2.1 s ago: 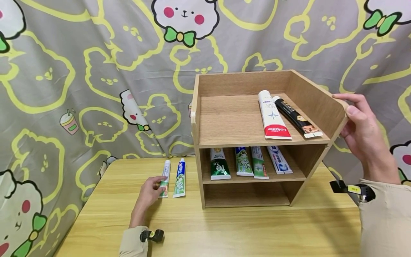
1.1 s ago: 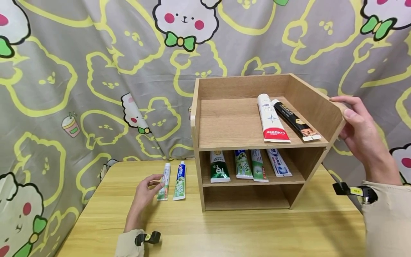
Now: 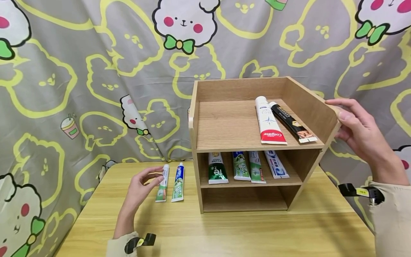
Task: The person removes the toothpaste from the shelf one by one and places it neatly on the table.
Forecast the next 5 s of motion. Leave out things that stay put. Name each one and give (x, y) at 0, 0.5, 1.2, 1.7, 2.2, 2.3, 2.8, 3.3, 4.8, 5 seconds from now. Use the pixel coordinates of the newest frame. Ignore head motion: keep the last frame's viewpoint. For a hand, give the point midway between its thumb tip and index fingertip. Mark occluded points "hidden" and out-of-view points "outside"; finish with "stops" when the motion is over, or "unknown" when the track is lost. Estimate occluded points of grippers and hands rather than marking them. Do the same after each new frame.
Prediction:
left hand: (161, 174) (159, 170) (167, 171) (183, 170) (208, 166) (215, 166) (240, 145) (253, 133) (279, 123) (279, 124)

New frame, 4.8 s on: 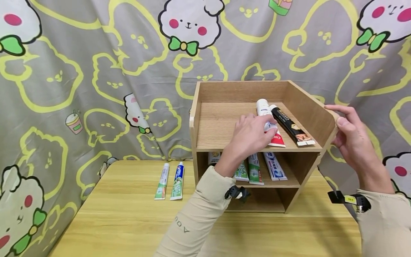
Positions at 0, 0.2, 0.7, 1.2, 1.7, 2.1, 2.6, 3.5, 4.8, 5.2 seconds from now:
white and red Colgate toothpaste tube: (269, 123) (270, 123) (271, 123) (268, 124) (269, 124) (271, 123) (271, 122) (267, 109) (251, 145) (244, 147)
left hand: (278, 126) (278, 126) (276, 126) (270, 127) (269, 129) (268, 127) (268, 127) (263, 126) (250, 170) (242, 171)

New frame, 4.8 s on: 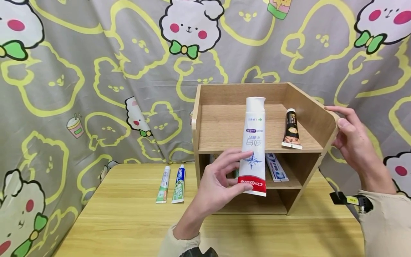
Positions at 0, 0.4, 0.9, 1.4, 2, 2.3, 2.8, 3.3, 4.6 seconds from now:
white and red Colgate toothpaste tube: (254, 146) (247, 148) (231, 149) (207, 150) (183, 153) (170, 154) (159, 158) (149, 154) (143, 162)
left hand: (252, 171) (245, 172) (230, 173) (206, 173) (179, 174) (166, 174) (155, 175) (145, 172) (137, 174)

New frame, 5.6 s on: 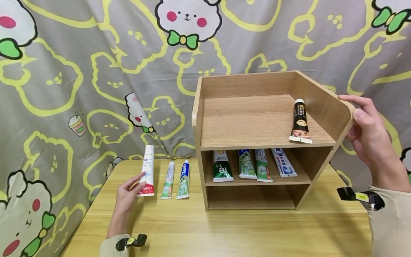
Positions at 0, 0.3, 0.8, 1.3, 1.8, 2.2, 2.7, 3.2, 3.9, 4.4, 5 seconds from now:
white and red Colgate toothpaste tube: (148, 171) (148, 173) (151, 176) (152, 177) (154, 178) (154, 179) stops
left hand: (143, 179) (143, 180) (145, 183) (147, 184) (150, 185) (149, 185) (148, 185) (148, 185) (145, 179) (144, 174) (149, 171)

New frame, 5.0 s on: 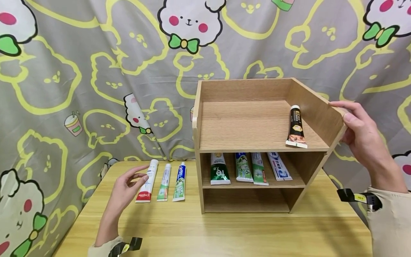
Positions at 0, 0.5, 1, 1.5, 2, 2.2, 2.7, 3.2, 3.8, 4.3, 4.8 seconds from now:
left hand: (146, 173) (153, 171) (161, 170) (179, 170) (201, 170) (211, 170) (240, 161) (263, 145) (288, 135) (304, 129) (310, 134)

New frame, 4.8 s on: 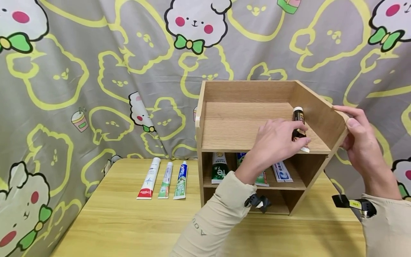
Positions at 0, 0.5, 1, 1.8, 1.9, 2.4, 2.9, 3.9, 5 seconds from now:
black and gold toothpaste tube: (299, 128) (301, 129) (300, 129) (300, 121) (300, 121) (301, 115) (293, 121) (279, 133) (244, 144)
left hand: (311, 136) (314, 137) (312, 134) (305, 130) (304, 129) (300, 127) (297, 137) (281, 160) (242, 171)

